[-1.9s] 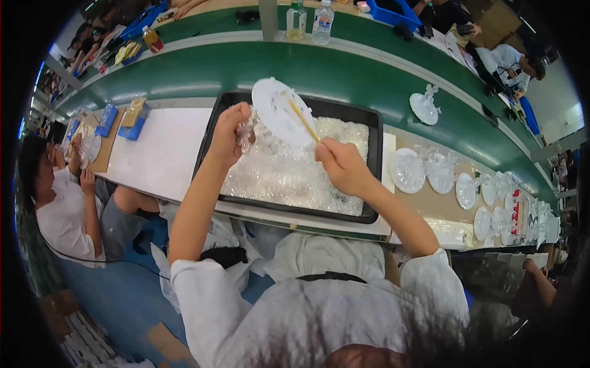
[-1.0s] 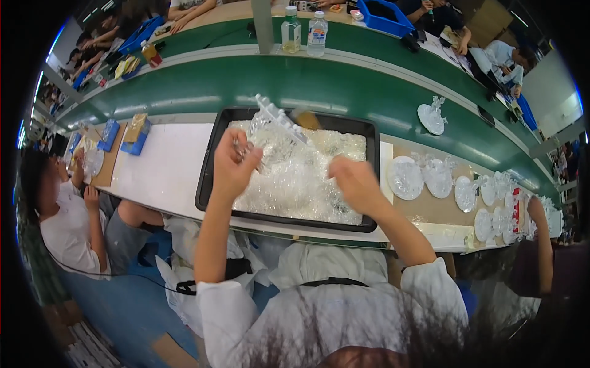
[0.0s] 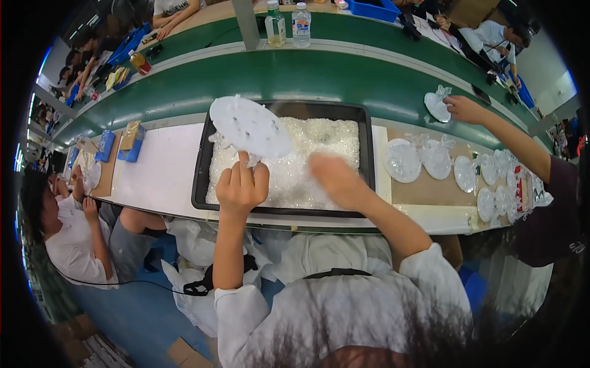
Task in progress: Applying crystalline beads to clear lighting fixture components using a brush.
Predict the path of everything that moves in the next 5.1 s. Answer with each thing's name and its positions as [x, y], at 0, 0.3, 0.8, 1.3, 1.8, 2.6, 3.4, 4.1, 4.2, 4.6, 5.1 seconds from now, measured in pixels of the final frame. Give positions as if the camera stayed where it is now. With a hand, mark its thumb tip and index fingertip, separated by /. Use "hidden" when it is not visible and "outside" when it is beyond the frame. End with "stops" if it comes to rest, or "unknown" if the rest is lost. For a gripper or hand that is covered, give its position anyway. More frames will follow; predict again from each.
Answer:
wooden-handled paintbrush: [342, 104] [336, 108] [327, 114] [376, 84] [291, 131] [356, 96] [359, 106] [387, 112] [385, 113] [396, 120] [385, 140]
clear figurine on round base: [249, 131] [251, 125] [242, 127] [254, 130] [261, 143] [294, 134] [308, 130] [317, 127] [314, 128] [301, 116] [288, 122]
left hand: [247, 161]/[248, 174] [247, 158]/[247, 175] [224, 147]/[219, 161] [220, 135]/[233, 125] [234, 124]/[249, 119] [265, 160]/[273, 152] [291, 136]/[293, 135] [274, 134]/[265, 105] [279, 139]/[264, 99] [272, 132]/[272, 108] [272, 127]/[276, 108]
right hand: [313, 165]/[314, 176] [313, 164]/[309, 167] [325, 135]/[330, 147] [320, 127]/[327, 132] [309, 115]/[316, 117] [338, 118]/[333, 132] [342, 121]/[326, 111] [356, 127]/[345, 114] [354, 129]/[345, 114] [360, 131]/[352, 115] [391, 154]/[394, 149]

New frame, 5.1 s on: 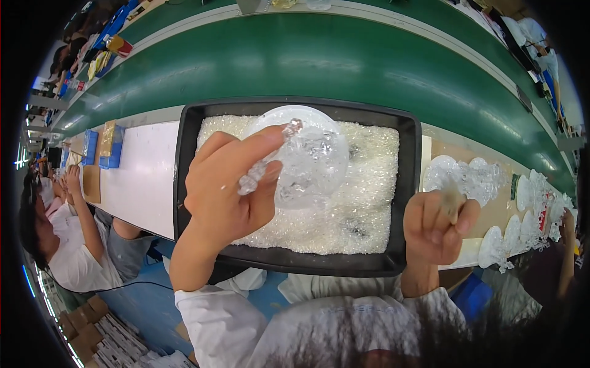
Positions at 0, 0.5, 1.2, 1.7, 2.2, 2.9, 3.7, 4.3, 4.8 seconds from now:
wooden-handled paintbrush: [450, 206] [383, 212] [366, 218] [371, 226] [424, 213] [370, 222] [360, 221] [384, 220] [400, 239]
clear figurine on round base: [300, 158] [310, 170] [310, 179] [311, 181] [273, 147] [281, 146] [289, 155] [282, 160] [270, 178]
left hand: [272, 159]/[277, 137] [294, 176]/[306, 150] [290, 181]/[305, 155] [287, 185]/[302, 156] [292, 216]/[319, 227] [257, 188]/[243, 167] [267, 195]/[254, 168] [254, 193]/[233, 165] [242, 241]/[235, 276]
right hand: [453, 235]/[458, 224] [452, 221]/[420, 218] [391, 243]/[390, 238] [392, 247]/[393, 245] [476, 251]/[470, 236] [378, 262]/[378, 244] [372, 279]/[378, 250] [395, 281]/[403, 253] [430, 298]/[427, 275]

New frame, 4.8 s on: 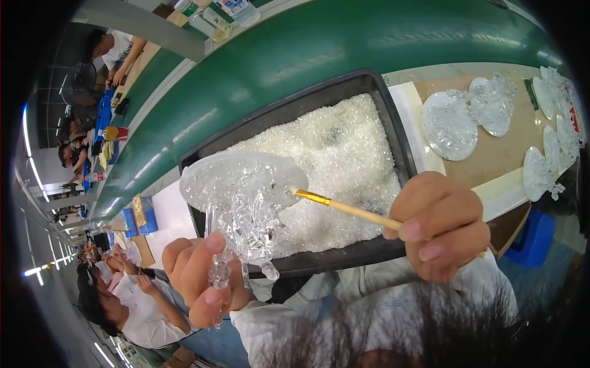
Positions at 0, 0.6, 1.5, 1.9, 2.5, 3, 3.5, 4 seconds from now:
wooden-handled paintbrush: [373, 217] [365, 228] [385, 254] [383, 263] [381, 276] [421, 245] [405, 224] [384, 222]
clear figurine on round base: [243, 198] [241, 192] [269, 52] [316, 44] [372, 33] stops
clear figurine on round base: [450, 124] [450, 124] [450, 124] [450, 124] [449, 81] [260, 152] [282, 191] [287, 206]
left hand: [227, 257]/[205, 284] [195, 269]/[171, 248] [223, 22]/[223, 19] [290, 18]/outside [433, 79]/[455, 64] [242, 190]/[238, 174] [241, 200]/[212, 200] [230, 206]/[203, 207]
right hand: [434, 280]/[425, 252] [407, 259]/[403, 250] [387, 266]/[384, 268] [368, 253]/[373, 246] [393, 274]/[395, 269] [434, 276]/[430, 265] [444, 266]/[443, 252] [428, 267]/[422, 241]

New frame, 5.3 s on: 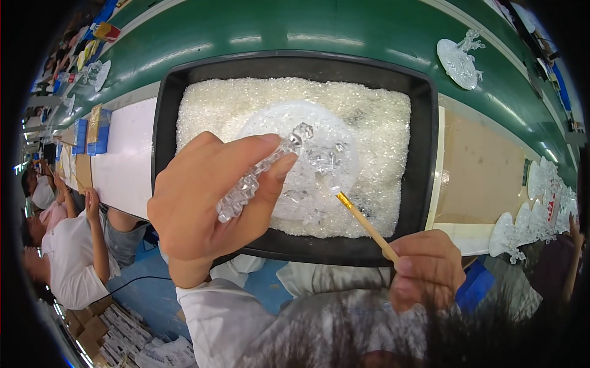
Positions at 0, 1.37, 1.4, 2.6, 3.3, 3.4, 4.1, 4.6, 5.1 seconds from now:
wooden-handled paintbrush: [373, 233] [396, 164] [400, 162] [391, 137] [448, 154] [449, 154] [426, 144] [416, 134] [420, 132]
clear figurine on round base: [302, 163] [315, 190] [318, 187] [318, 186] [307, 200] [309, 196] [321, 190] [303, 180] [305, 180]
left hand: [278, 156]/[269, 137] [281, 162]/[269, 147] [286, 161]/[274, 147] [289, 174]/[279, 164] [244, 172]/[228, 153] [247, 172]/[225, 154] [266, 195]/[240, 177] [276, 201]/[267, 177] [273, 207]/[262, 178]
right hand: [385, 282]/[389, 263] [364, 211]/[340, 199] [357, 209]/[337, 195] [339, 191]/[340, 183] [393, 194]/[398, 192] [387, 200]/[391, 195] [356, 230]/[346, 207] [347, 225]/[341, 200] [348, 227]/[346, 212]

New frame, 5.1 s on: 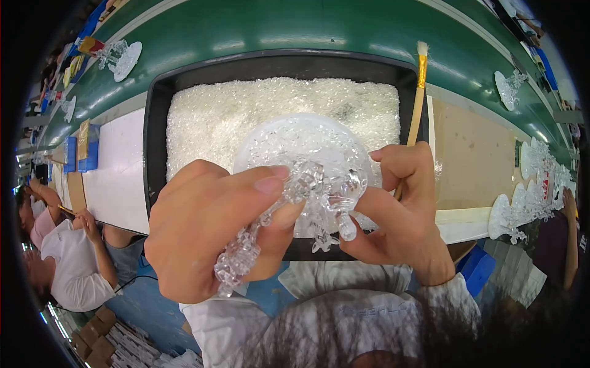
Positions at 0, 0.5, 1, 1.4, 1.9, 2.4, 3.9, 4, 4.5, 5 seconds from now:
wooden-handled paintbrush: [416, 120] [464, 135] [447, 131] [444, 129] [434, 131] [433, 132] [429, 162] [412, 169] [385, 179] [342, 229]
clear figurine on round base: [306, 173] [305, 178] [302, 180] [300, 177] [299, 179] [309, 175] [367, 7] stops
clear figurine on round base: [124, 61] [124, 61] [124, 61] [124, 61] [124, 61] [124, 61] [183, 32] [189, 31] [176, 8] [332, 138]
left hand: [276, 202]/[265, 171] [257, 179]/[218, 157] [245, 176]/[209, 154] [234, 179]/[194, 160] [220, 165]/[192, 147] [233, 205]/[202, 182] outside [173, 3]/[160, 5] outside [318, 106]/[315, 90]
right hand: [350, 220]/[348, 204] [365, 205]/[401, 191] [377, 189]/[398, 180] [389, 186]/[399, 182] [381, 201]/[384, 191] [376, 213]/[389, 203] [409, 210]/[420, 194] [404, 196]/[395, 170] [402, 166]/[387, 157] [343, 233]/[327, 234]

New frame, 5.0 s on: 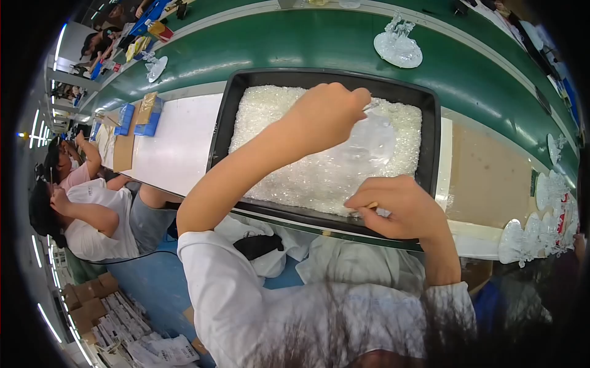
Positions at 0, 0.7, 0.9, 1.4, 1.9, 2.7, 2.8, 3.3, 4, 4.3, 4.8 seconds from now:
wooden-handled paintbrush: [366, 207] [356, 206] [402, 189] [400, 184] [409, 178] [406, 155] [410, 158] [410, 149] [396, 185] [416, 170] [261, 91]
clear figurine on round base: [367, 138] [342, 150] [343, 151] [344, 144] [344, 144] [344, 144] [344, 144] [344, 144] [342, 151] [339, 162] [328, 159]
left hand: [360, 115]/[359, 104] [336, 126]/[341, 124] [351, 129]/[364, 117] [360, 151]/[378, 120] [323, 259]/[329, 246] [352, 245]/[343, 234] [335, 230]/[326, 221] [297, 257]/[295, 246] [340, 117]/[324, 121] [330, 141]/[324, 141] [293, 164]/[312, 157]
right hand: [366, 212]/[354, 208] [362, 208]/[354, 204] [392, 178]/[385, 174] [409, 173]/[400, 173] [406, 167]/[402, 166] [395, 164]/[396, 162] [397, 165]/[398, 162] [401, 160]/[405, 158] [396, 185]/[395, 183] [416, 161]/[415, 165] [260, 78]/[263, 81]

